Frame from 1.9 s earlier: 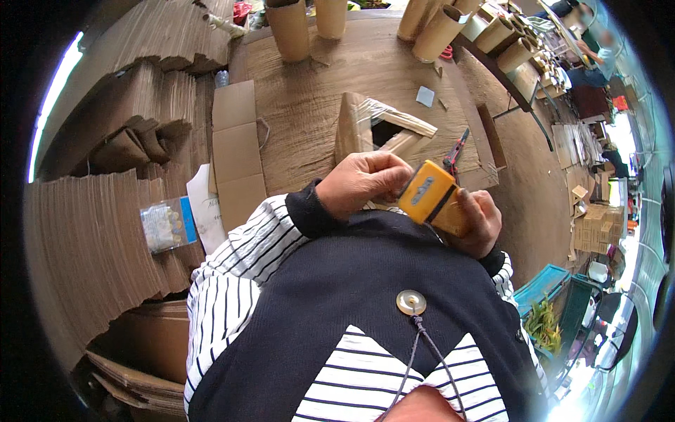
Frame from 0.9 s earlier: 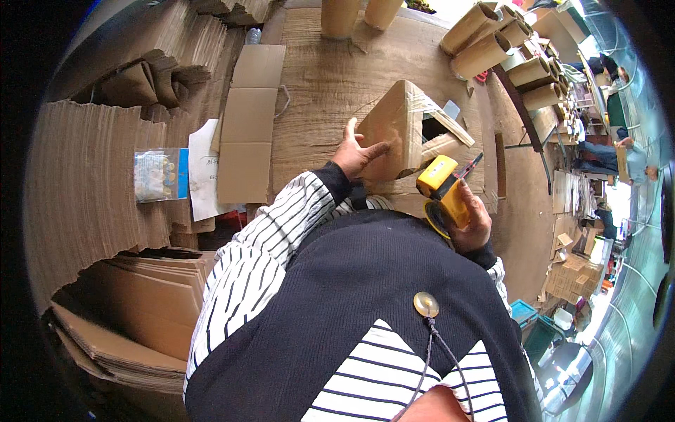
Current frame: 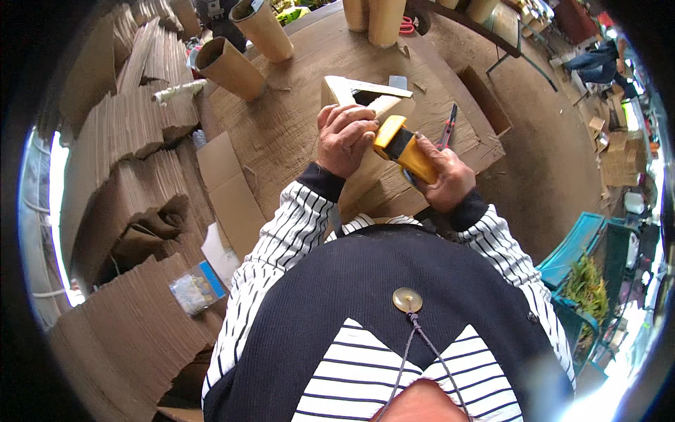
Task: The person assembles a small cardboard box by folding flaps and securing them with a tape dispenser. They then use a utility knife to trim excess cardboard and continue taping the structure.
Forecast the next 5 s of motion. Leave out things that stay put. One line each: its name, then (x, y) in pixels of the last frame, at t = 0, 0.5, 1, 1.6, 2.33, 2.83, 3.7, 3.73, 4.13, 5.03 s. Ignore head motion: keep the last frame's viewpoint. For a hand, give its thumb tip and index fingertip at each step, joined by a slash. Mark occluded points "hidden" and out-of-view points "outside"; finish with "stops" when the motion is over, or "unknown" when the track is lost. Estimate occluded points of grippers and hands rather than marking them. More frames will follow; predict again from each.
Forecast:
triangular cardboard box: (367, 116) (374, 126) (348, 159) (348, 178) (337, 185) (339, 189) (362, 163) (361, 162) (355, 170) (342, 189)
yellow tape dispenser: (404, 151) (394, 163) (443, 174) (427, 140) (402, 147) (393, 152) (407, 150) (406, 150) (393, 175) (388, 120)
left hand: (377, 133)/(373, 128) (378, 130)/(367, 130) (335, 171)/(332, 137) (333, 167)/(323, 162) (264, 149)/(267, 156) (301, 172)/(308, 179) (336, 172)/(348, 145) (336, 172)/(349, 145) (324, 181)/(341, 151) (309, 134)/(322, 126)
right hand: (418, 178)/(421, 137) (405, 179)/(404, 151) (443, 180)/(454, 157) (431, 159)/(449, 119) (421, 161)/(406, 122) (412, 166)/(394, 130) (431, 160)/(404, 130) (431, 159)/(405, 130) (412, 179)/(387, 160) (406, 139)/(396, 96)

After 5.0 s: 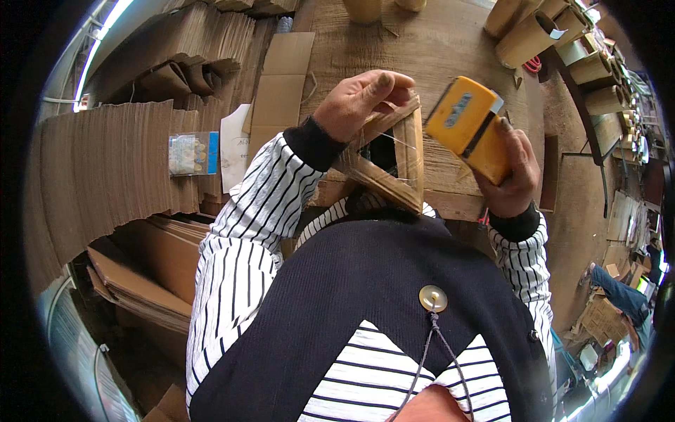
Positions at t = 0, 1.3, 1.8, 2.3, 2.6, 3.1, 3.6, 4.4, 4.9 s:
triangular cardboard box: (386, 156) (362, 165) (399, 163) (414, 163) (415, 163) (379, 161) (354, 170) (360, 154) (407, 116)
yellow tape dispenser: (471, 129) (447, 146) (471, 152) (449, 156) (452, 161) (439, 140) (405, 143) (412, 97) (478, 82)
left hand: (393, 87)/(408, 88) (380, 124)/(376, 124) (433, 110)/(417, 117) (445, 126)/(430, 130) (446, 120)/(426, 131) (367, 111)/(354, 86) (364, 108)/(359, 85) (350, 127)/(318, 110) (376, 156)/(376, 131)
right hand: (474, 157)/(495, 117) (453, 174)/(461, 131) (486, 173)/(486, 135) (462, 177)/(456, 140) (466, 178)/(456, 145) (456, 152)/(449, 133) (403, 148)/(397, 148) (411, 102)/(405, 103) (475, 93)/(467, 85)

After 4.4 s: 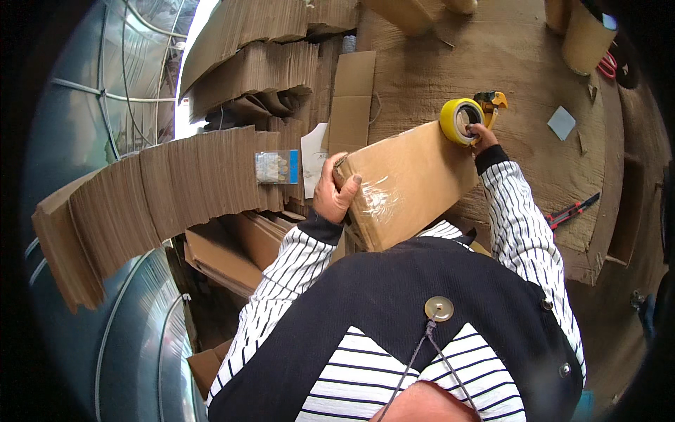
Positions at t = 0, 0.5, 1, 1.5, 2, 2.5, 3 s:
triangular cardboard box: (405, 184) (460, 141) stops
yellow tape dispenser: (472, 116) (536, 98) (448, 201) (432, 232) (431, 187) (446, 188) (446, 187)
left hand: (359, 177)/(346, 155) (428, 183)/(425, 159) (414, 178)/(430, 184) (396, 131)/(401, 135) (432, 119)/(431, 123) (433, 143)/(430, 140) (444, 136)/(439, 138)
right hand: (470, 123)/(466, 123) (533, 113)/(525, 102) (452, 225)/(464, 181) (438, 259)/(431, 225) (440, 214)/(433, 178) (452, 216)/(447, 182) (455, 214)/(449, 183)

